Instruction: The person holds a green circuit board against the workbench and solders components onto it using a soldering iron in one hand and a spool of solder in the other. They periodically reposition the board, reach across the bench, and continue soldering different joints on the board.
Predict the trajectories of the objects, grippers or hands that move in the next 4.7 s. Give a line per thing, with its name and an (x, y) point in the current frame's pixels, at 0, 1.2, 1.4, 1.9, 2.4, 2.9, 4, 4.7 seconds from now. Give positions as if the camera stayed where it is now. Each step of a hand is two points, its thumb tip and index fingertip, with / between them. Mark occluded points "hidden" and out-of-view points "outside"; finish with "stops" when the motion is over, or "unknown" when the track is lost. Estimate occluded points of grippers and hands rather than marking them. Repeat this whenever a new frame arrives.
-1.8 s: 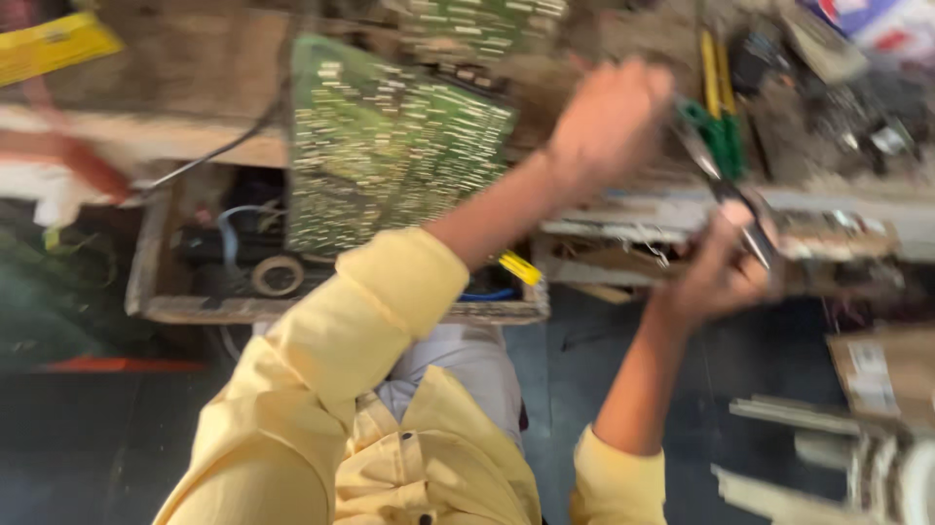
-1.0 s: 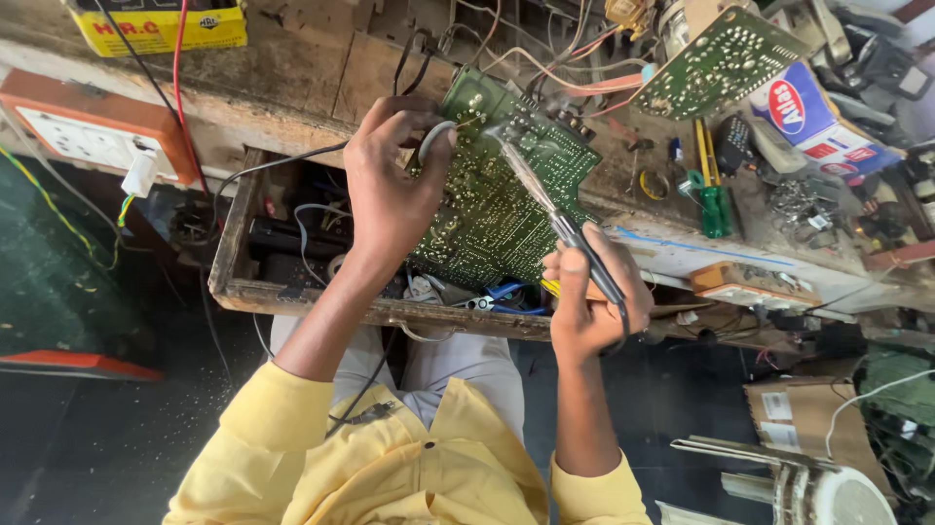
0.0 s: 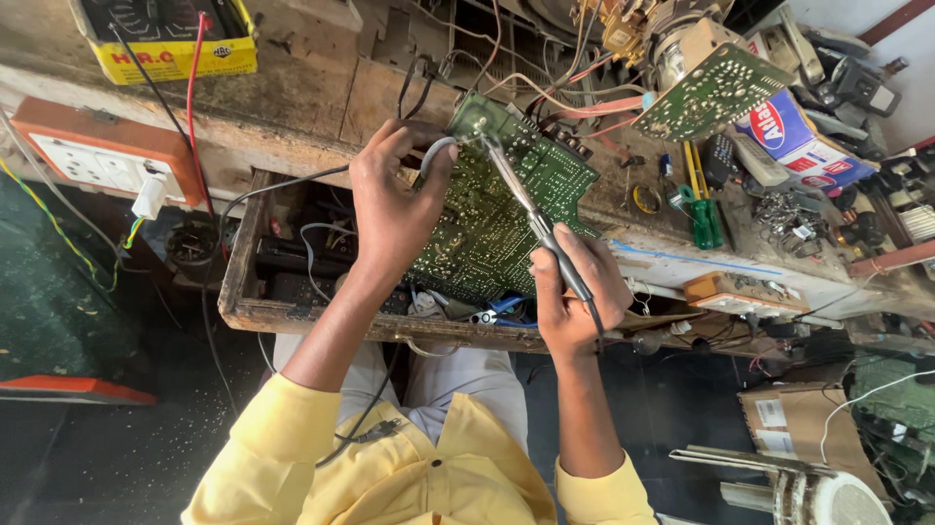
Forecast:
soldering iron with black handle: (536, 223) (535, 215) (530, 214) (538, 213) (539, 219) (534, 232) (498, 300) (550, 237)
small grey-white solder spool: (435, 156) (436, 155) (437, 154) (440, 160) (445, 168) (429, 177) (131, 406) (427, 169)
left hand: (449, 148)/(445, 142) (448, 149)/(443, 144) (449, 148)/(442, 144) (452, 155)/(446, 148) (456, 167)/(452, 156) (443, 180)/(435, 161) (144, 381)/(139, 385) (443, 167)/(436, 160)
right hand: (544, 248)/(563, 224) (532, 238)/(552, 213) (528, 242)/(547, 215) (538, 236)/(558, 213) (543, 244)/(562, 220) (542, 258)/(559, 241) (526, 334)/(555, 301) (565, 263)/(580, 242)

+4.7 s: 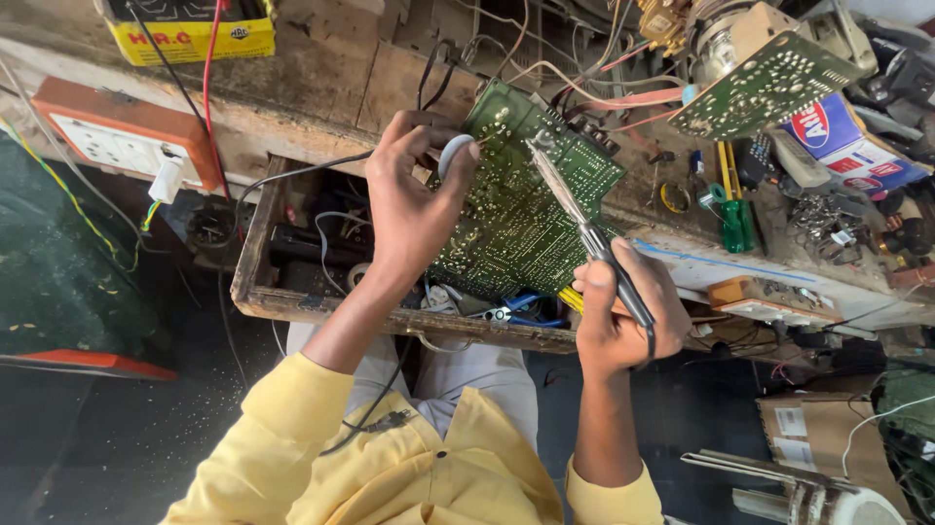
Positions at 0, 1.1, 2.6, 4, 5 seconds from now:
soldering iron with black handle: (589, 233) (562, 219) (539, 220) (553, 220) (552, 229)
right hand: (604, 263)/(622, 240) (570, 246)/(591, 225) (531, 246)/(554, 224) (553, 244)/(577, 224) (556, 255)/(580, 235)

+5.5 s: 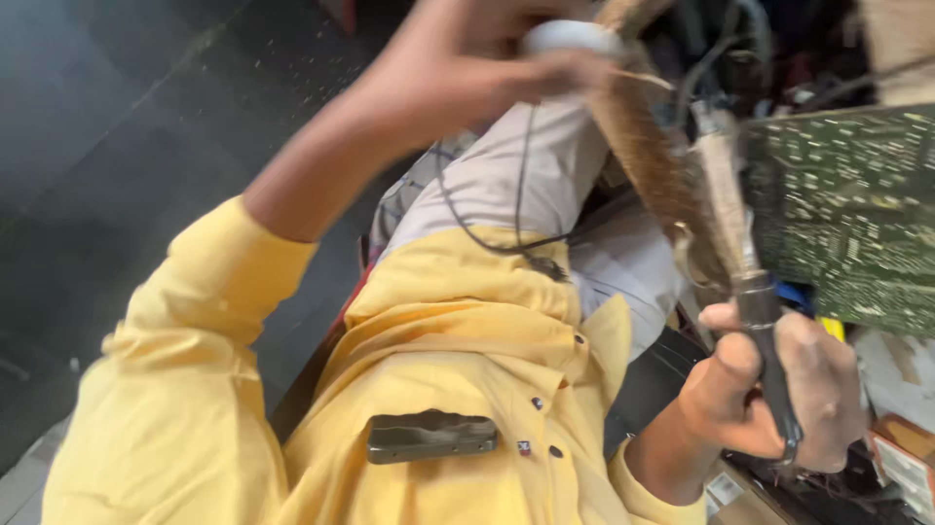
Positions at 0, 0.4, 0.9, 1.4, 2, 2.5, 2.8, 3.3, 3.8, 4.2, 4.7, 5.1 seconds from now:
soldering iron with black handle: (751, 284) (784, 282) outside outside outside outside outside outside outside outside outside outside
small grey-white solder spool: (570, 42) (341, 72) (888, 95) outside outside outside outside outside outside outside outside outside
left hand: (555, 86)/(556, 50) (354, 62)/(346, 62) outside/(926, 87) outside outside outside outside outside outside outside outside outside
right hand: (748, 343)/(805, 318) (791, 334)/(885, 334) outside outside outside outside outside outside outside outside outside outside

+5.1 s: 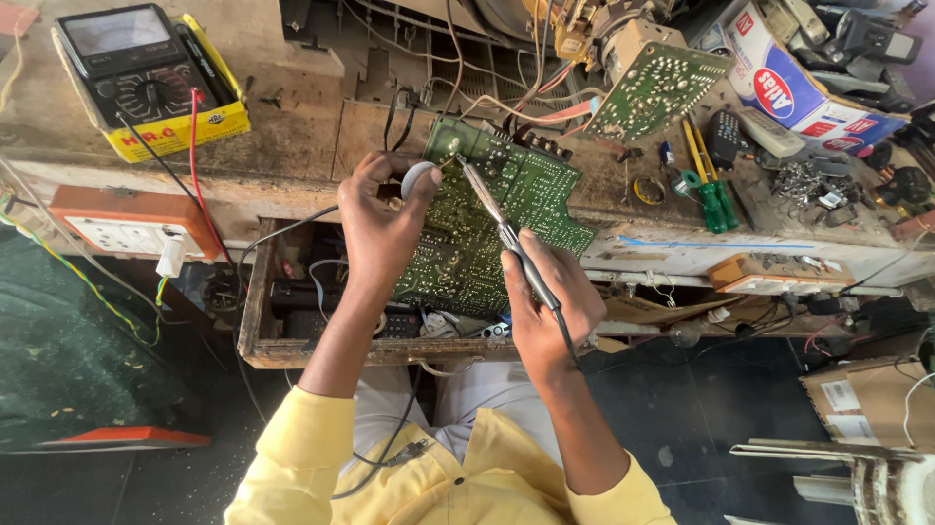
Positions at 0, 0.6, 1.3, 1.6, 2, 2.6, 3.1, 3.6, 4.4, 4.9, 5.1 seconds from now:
right hand: (507, 254)/(528, 232) (516, 257)/(538, 236) (514, 261)/(534, 240) (513, 262)/(531, 241) (514, 267)/(532, 245) (509, 262)/(527, 241) (499, 269)/(517, 252) (493, 270)/(512, 255) (494, 268)/(516, 251) (500, 262)/(523, 243) (502, 260)/(526, 241)

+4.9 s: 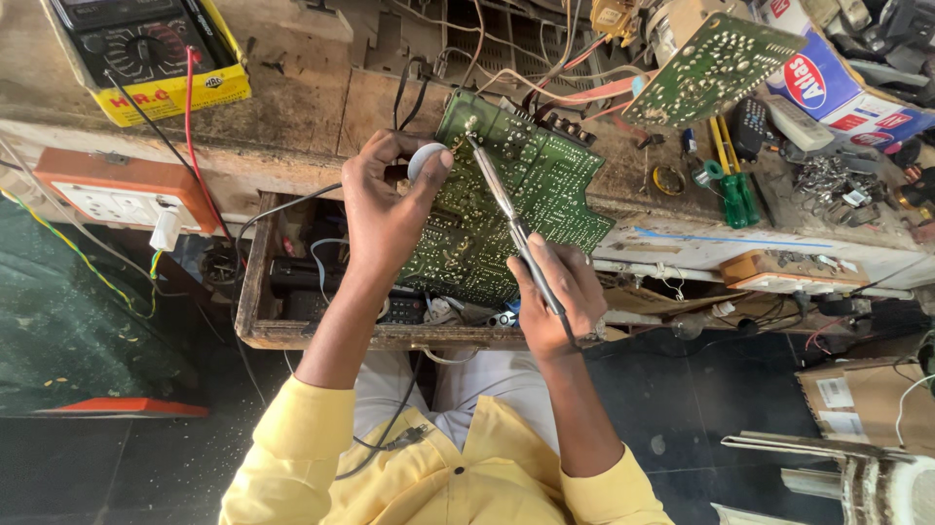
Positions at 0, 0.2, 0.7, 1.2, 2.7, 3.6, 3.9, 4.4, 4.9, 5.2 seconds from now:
soldering iron with black handle: (519, 230) (520, 230) (519, 232) (520, 232) (416, 373) (770, 348) (819, 355) (801, 344) (797, 335) (794, 327)
small grey-white solder spool: (425, 160) (425, 161) (425, 163) (429, 165) hidden (469, 327) hidden hidden hidden hidden
left hand: (448, 157)/(436, 156) (449, 158)/(435, 156) (448, 157)/(436, 158) (451, 161)/(438, 159) (191, 462)/(187, 452) (479, 328)/(483, 313) (657, 215)/(662, 196) (621, 165)/(621, 153) (627, 166)/(642, 147) (640, 162)/(656, 134)
right hand: (511, 252)/(538, 235) (513, 250)/(541, 232) (514, 254)/(540, 237) (516, 257)/(541, 238) (434, 402)/(449, 359) (787, 405)/(827, 386) (834, 409)/(865, 390) (814, 388)/(828, 372) (806, 375)/(823, 357) (807, 366)/(824, 348)

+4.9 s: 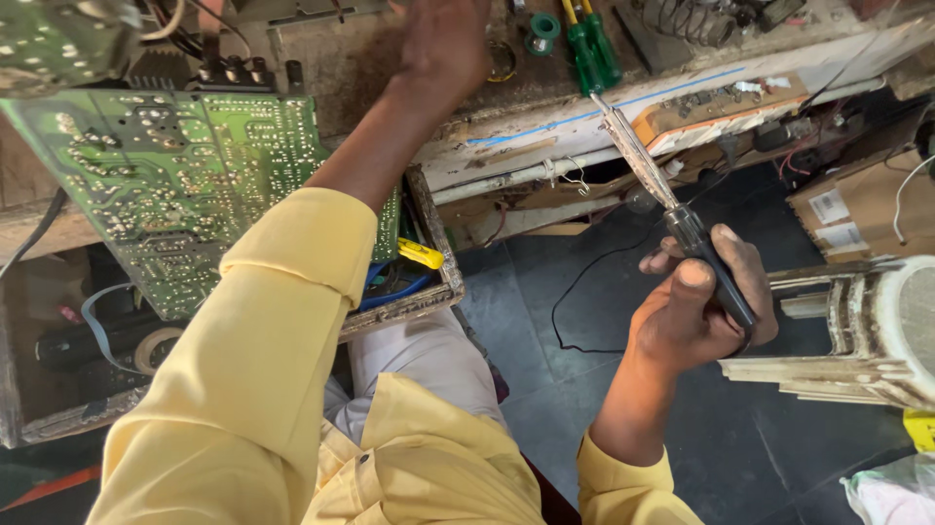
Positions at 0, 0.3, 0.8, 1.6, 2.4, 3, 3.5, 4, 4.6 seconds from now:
soldering iron with black handle: (679, 217) (675, 207) (686, 200) (285, 219) (253, 201) (238, 207) (245, 195) (215, 191) (188, 192)
small grey-white solder spool: hidden hidden hidden (90, 179) (87, 174) (76, 173) stops
left hand: (472, 36)/(481, 2) (481, 26)/outside (501, 19)/outside (81, 162)/(74, 159) (80, 160)/(75, 156) (68, 157)/(60, 150) (65, 154)/(58, 153) stops
right hand: (692, 272)/(720, 234) (692, 259)/(720, 222) (712, 253)/(742, 213) (312, 244)/(309, 216) (277, 228)/(272, 194) (267, 236)/(244, 214) (279, 230)/(243, 207) (249, 218)/(216, 188) (222, 223)/(189, 184)

